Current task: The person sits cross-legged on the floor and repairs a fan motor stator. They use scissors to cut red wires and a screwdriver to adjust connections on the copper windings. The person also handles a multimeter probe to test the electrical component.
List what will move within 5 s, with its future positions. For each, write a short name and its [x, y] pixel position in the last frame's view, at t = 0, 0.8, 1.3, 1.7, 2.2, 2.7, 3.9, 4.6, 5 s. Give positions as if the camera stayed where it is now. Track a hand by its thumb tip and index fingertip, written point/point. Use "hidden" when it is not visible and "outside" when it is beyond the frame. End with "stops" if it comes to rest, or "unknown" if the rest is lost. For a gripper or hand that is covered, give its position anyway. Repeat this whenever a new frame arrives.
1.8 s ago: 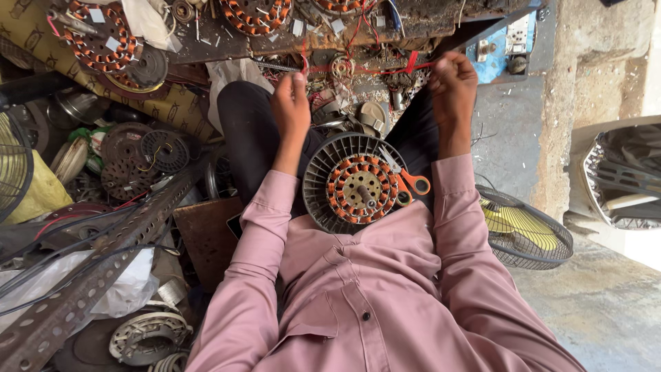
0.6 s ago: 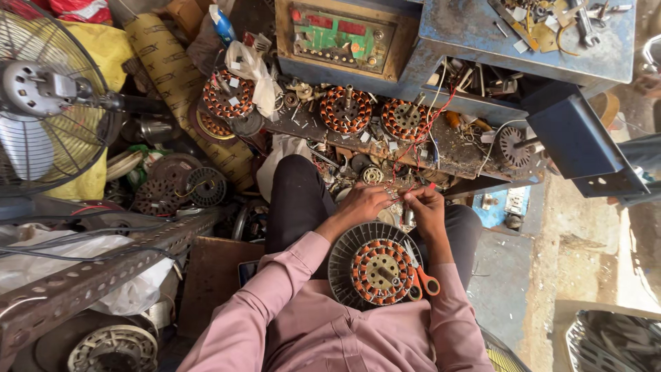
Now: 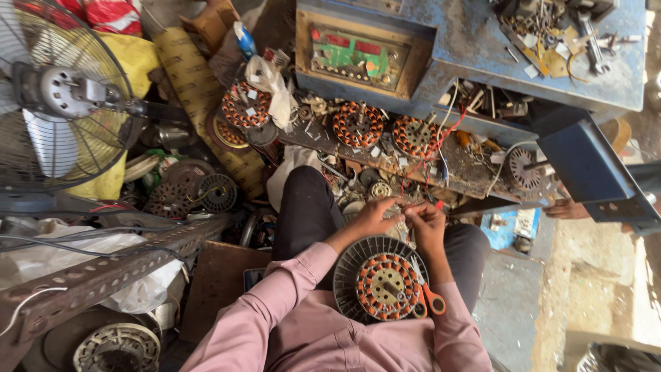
orange-handled scissors: [424, 290] [424, 290] [424, 290] [424, 290] [424, 290] [424, 290] [425, 292] [451, 274] [412, 227]
left hand: [406, 218]/[406, 203] [399, 212]/[394, 214] [400, 213]/[399, 217] [400, 216]/[398, 218] [399, 216]/[398, 215] [401, 219]/[392, 223] [393, 206]/[394, 207] [391, 203]/[392, 203] [392, 199]/[393, 201]
right hand: [409, 206]/[409, 209] [404, 211]/[404, 208] [411, 208]/[410, 206] [412, 206]/[410, 204] [412, 206]/[409, 207] [409, 205]/[406, 206] [433, 298]/[436, 288] [443, 284]/[451, 267] [416, 238]/[418, 230]

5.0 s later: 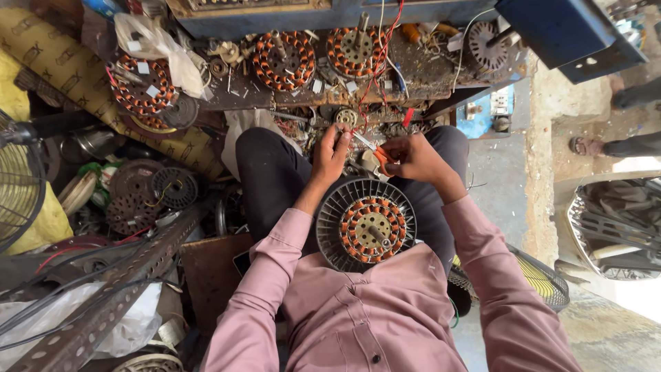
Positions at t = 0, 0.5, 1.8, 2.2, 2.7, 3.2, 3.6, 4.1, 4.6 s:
orange-handled scissors: [379, 154] [371, 155] [369, 154] [366, 155] [370, 152] [366, 154] stops
right hand: [386, 167]/[385, 157] [381, 169]/[374, 152] [378, 165]/[372, 151] [374, 169]/[370, 151] [380, 168]/[378, 149] [374, 166]/[369, 147] stops

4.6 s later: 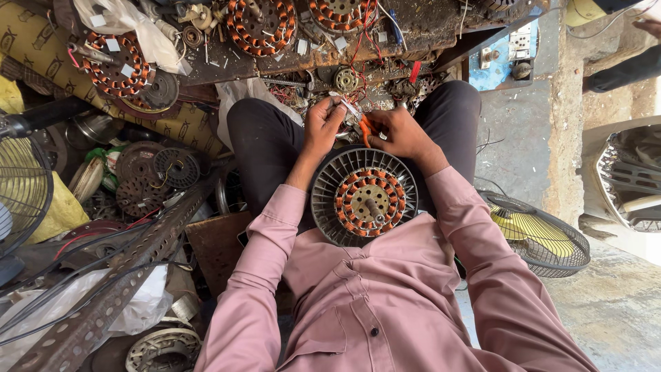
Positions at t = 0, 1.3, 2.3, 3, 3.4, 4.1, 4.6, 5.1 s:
orange-handled scissors: [362, 122] [362, 127] [363, 126] [418, 156] [408, 193] [407, 213] stops
red wire: [342, 102] [338, 99] [341, 104] [339, 105] [337, 128] [362, 154] [376, 149] [353, 162]
left hand: [343, 107]/[348, 107] [336, 103]/[342, 103] [344, 110]/[347, 117] [341, 113]/[348, 113] [337, 138]/[340, 143] [354, 161]/[353, 165] [371, 156]/[365, 159] [348, 163]/[348, 173]
right hand: [369, 140]/[366, 120] [368, 146]/[367, 133] [369, 146]/[367, 124] [422, 170]/[427, 162] [410, 215]/[417, 207] [405, 188]/[402, 181] [387, 142]/[388, 149] [365, 169]/[356, 144]

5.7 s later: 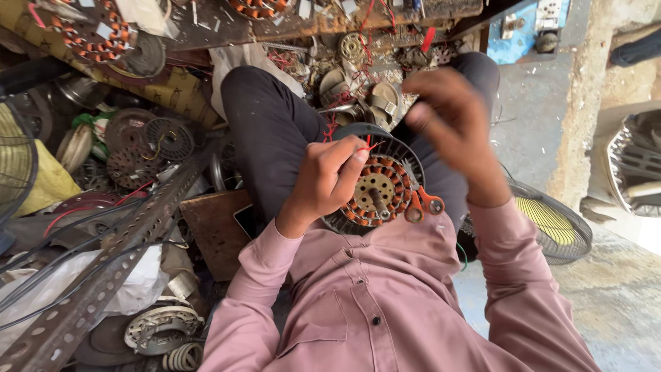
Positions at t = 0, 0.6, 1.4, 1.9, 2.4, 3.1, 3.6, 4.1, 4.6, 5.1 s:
red wire: [369, 145] [365, 146] [375, 141] [374, 144] [369, 143] [372, 150] [374, 162] [371, 162] [320, 147] [344, 183]
left hand: [364, 149]/[361, 156] [360, 145]/[364, 153] [369, 146]/[374, 145] [372, 149]/[375, 145] [367, 151]/[367, 155] [365, 153]/[358, 166] [368, 163]/[365, 159] [367, 168]/[363, 164] [371, 188]/[370, 180] [394, 242]/[395, 233]
right hand: [410, 116]/[409, 94] [386, 142]/[391, 119] [383, 143]/[386, 137] [379, 141]/[383, 137] [374, 145]/[379, 140] [371, 155]/[385, 136] [380, 162]/[381, 159] [385, 162]/[383, 148] [381, 195]/[388, 173] [399, 251]/[414, 224]

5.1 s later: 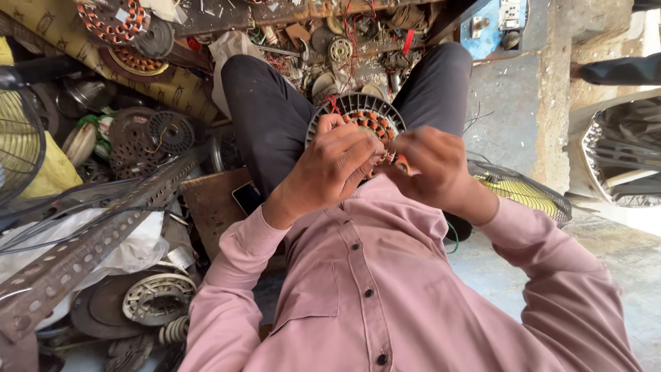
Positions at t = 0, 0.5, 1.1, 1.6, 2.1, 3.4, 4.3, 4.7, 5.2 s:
red wire: [334, 105] [335, 130] [328, 119] [327, 114] [372, 166] [397, 103] [376, 159] [410, 138] [413, 146]
left hand: [378, 157]/[378, 149] [379, 188]/[379, 181] [376, 192]/[382, 188] [370, 182]/[370, 178] [355, 163]/[347, 157] [364, 149]/[353, 136] [348, 172]/[359, 158] [322, 162]/[318, 161] [351, 148]/[346, 121]
right hand: [383, 167]/[396, 146] [386, 184]/[394, 176] [406, 188]/[409, 195] [381, 175]/[392, 181] [400, 173]/[402, 180] [384, 126]/[382, 119] [385, 158]/[386, 155] [422, 156]/[422, 151] [418, 167]/[415, 159]

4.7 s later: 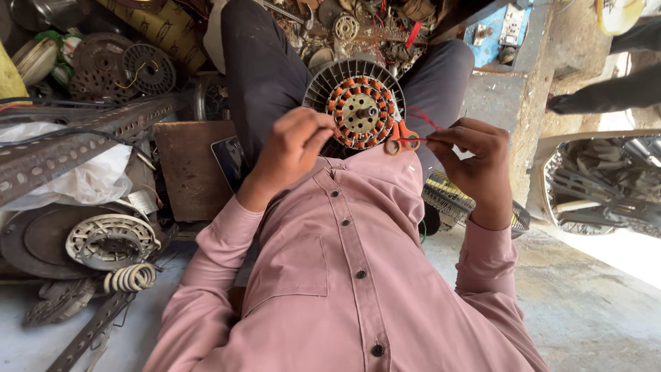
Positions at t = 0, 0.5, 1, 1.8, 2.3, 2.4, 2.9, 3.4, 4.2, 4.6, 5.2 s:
red wire: [421, 122] [423, 131] [426, 128] [445, 128] [437, 127] [437, 121] [432, 114] [392, 172] [400, 97] [344, 108] [323, 122]
copper-wound fan stator with shaft: [360, 112] [360, 112] [369, 114] [371, 116] [371, 123] [370, 121] [374, 117] stops
left hand: [330, 130]/[326, 128] [360, 123]/[361, 93] [377, 118]/[378, 100] [334, 73]/[344, 71] [384, 122]/[384, 105] [384, 126]/[384, 110] [379, 148]/[371, 129] [379, 178]/[368, 177] [366, 147]/[356, 110] [317, 140]/[324, 144] [375, 165]/[355, 161]
right hand: [430, 142]/[431, 136] [423, 152]/[423, 143] [442, 143]/[444, 140] [466, 134]/[465, 139] [455, 139]/[459, 136] [449, 136]/[451, 131] [412, 147]/[413, 144] [405, 178]/[410, 169] [437, 76]/[425, 62] [324, 159]/[326, 138] [389, 165]/[392, 157]

